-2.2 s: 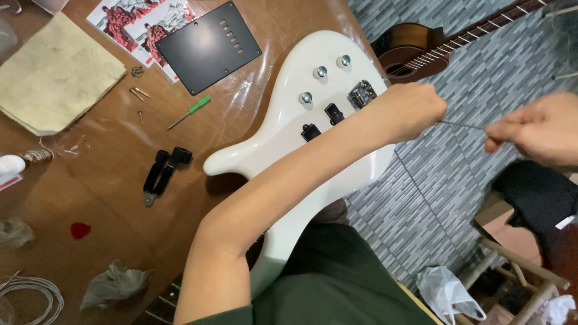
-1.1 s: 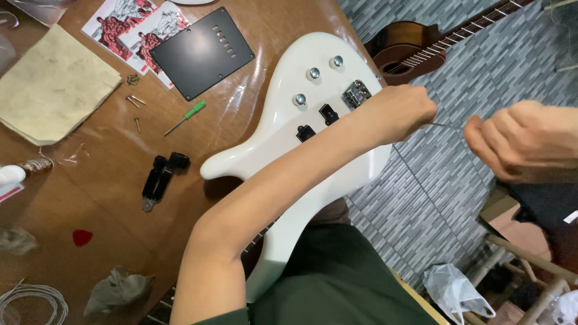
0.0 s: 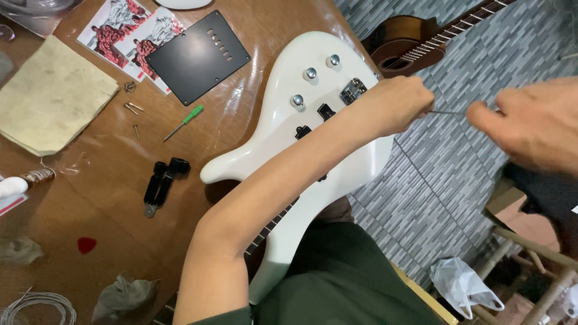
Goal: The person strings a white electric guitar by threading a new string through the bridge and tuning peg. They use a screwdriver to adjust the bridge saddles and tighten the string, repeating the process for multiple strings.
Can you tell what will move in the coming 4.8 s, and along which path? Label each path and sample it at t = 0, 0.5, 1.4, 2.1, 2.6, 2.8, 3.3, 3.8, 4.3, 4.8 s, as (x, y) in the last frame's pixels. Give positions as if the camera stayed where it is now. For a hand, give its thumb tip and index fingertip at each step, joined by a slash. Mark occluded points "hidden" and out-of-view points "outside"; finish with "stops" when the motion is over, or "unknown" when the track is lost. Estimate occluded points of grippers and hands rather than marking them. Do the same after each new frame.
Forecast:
long screwdriver with purple-red handle: (461, 113) (464, 116) (458, 119) (446, 73) (448, 74) (447, 73) (447, 74) (458, 68) (453, 66) (459, 53)
left hand: (405, 104)/(408, 120) (390, 106)/(401, 116) (387, 110)/(402, 124) (392, 73)/(378, 83) (392, 74)/(377, 81) (393, 72)/(378, 81) (385, 74)/(380, 82) (398, 78)/(388, 81) (399, 77)/(390, 78) (402, 70)/(389, 73)
right hand: (497, 117)/(483, 109) (473, 112)/(481, 138) (465, 121)/(480, 135) (464, 72)/(461, 68) (462, 71)/(461, 71) (460, 70)/(457, 63) (457, 75)/(472, 91) (467, 72)/(481, 74) (459, 79)/(483, 79) (487, 53)/(479, 40)

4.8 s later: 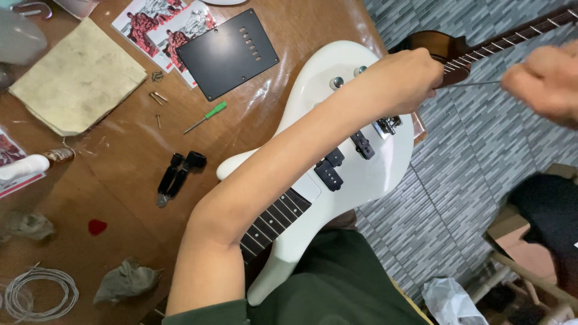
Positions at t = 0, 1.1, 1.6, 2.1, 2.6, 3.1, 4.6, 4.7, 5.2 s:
long screwdriver with purple-red handle: (490, 83) (479, 99) (479, 99) (484, 86) (475, 92) (483, 91) (481, 98) stops
left hand: (428, 92)/(415, 94) (428, 102)/(427, 95) (428, 103)/(422, 97) (422, 84)/(409, 97) (423, 93)/(404, 101) (426, 94)/(404, 97) (421, 97)/(398, 99) (418, 97)/(396, 101) (413, 94)/(394, 99)
right hand: (518, 87)/(511, 73) (489, 102)/(489, 107) (491, 102)/(520, 109) (511, 86)/(500, 78) (508, 102)/(504, 85) (517, 84)/(517, 76) (496, 99)/(501, 119) (487, 107)/(506, 91) (489, 99)/(502, 125)

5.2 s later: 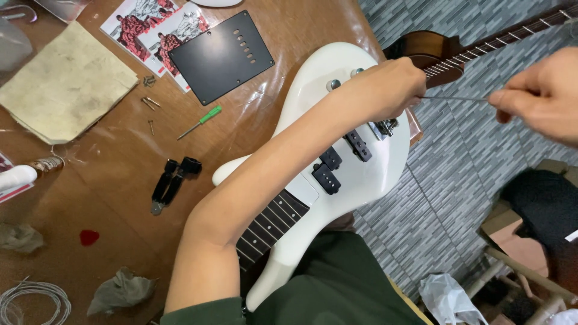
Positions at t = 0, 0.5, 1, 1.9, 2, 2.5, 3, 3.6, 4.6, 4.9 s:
long screwdriver with purple-red handle: (479, 100) (475, 103) (474, 100) (490, 132) (488, 136) (479, 137) (474, 140) (467, 137) (466, 138) (472, 133)
left hand: (413, 95)/(393, 101) (409, 98)/(393, 100) (387, 90)/(393, 99) (430, 120)/(413, 131) (430, 124)/(413, 132) (433, 129)/(409, 131) (418, 127)/(405, 128) (374, 97)/(385, 105) (361, 117)/(361, 110) (387, 136)/(369, 94)
right hand: (489, 100)/(502, 126) (489, 107)/(504, 118) (486, 94)/(505, 87) (519, 141)/(539, 152) (517, 145)/(535, 159) (504, 149)/(515, 157) (523, 138)/(526, 135) (507, 144)/(506, 135) (531, 144)/(505, 157) (558, 193)/(523, 155)

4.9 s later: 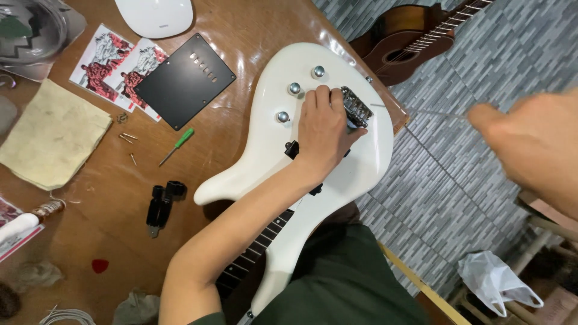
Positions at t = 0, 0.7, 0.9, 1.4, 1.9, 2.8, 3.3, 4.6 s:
long screwdriver with purple-red handle: (446, 114) (393, 140) (324, 160) (350, 160) (416, 140) (409, 145) (437, 129) (443, 60)
left hand: (364, 130)/(334, 93) (211, 141)/(210, 131) (112, 154)/(112, 149) (107, 140)/(104, 138) (354, 94)/(360, 89) (343, 100)/(355, 86) (346, 98)/(346, 92) (375, 89)/(376, 84)
right hand: (547, 165)/(503, 129) (404, 142)/(394, 146) (344, 194)/(335, 200) (368, 188)/(357, 197) (419, 172)/(405, 178) (422, 173)/(415, 168) (474, 141)/(468, 137) (481, 58)/(468, 47)

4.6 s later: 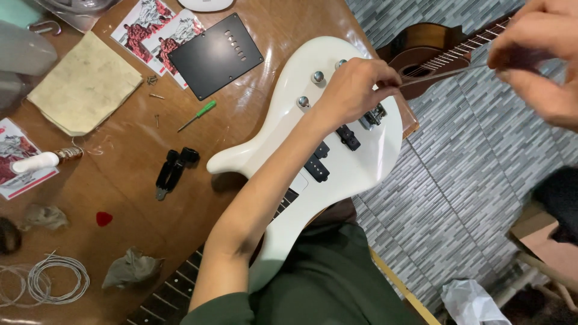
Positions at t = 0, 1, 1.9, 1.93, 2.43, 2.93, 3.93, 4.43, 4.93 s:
long screwdriver with purple-red handle: (468, 69) (465, 83) (461, 76) (459, 73) (444, 75) (443, 64) (523, 118) (522, 123) (516, 124)
left hand: (398, 90)/(400, 85) (387, 95)/(395, 93) (381, 90)/(375, 102) (381, 90)/(375, 102) (274, 83)/(285, 70) (151, 111)/(154, 110) (376, 108)/(381, 105) (371, 106)/(376, 108) (362, 109)/(376, 110)
right hand: (503, 72)/(492, 60) (476, 90)/(531, 89) (478, 80)/(492, 36) (481, 80)/(489, 45) (464, 74)/(476, 59) (475, 65)/(484, 52) (544, 128)/(553, 120) (539, 133)/(551, 128) (532, 132)/(540, 125)

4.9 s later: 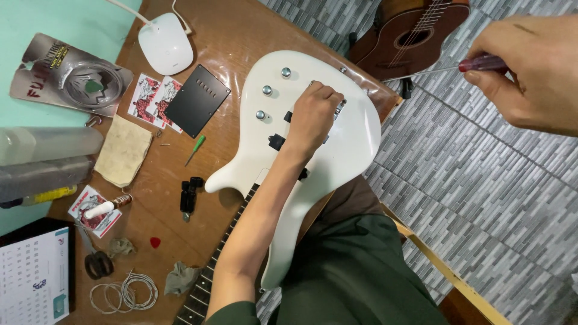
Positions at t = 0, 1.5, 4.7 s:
long screwdriver with purple-red handle: (448, 70) (371, 71) (393, 51)
left hand: (322, 102)/(335, 99) (331, 96)/(335, 86) (171, 178)/(172, 169)
right hand: (467, 73)/(476, 62) (387, 72)/(399, 50) (412, 40)/(423, 23)

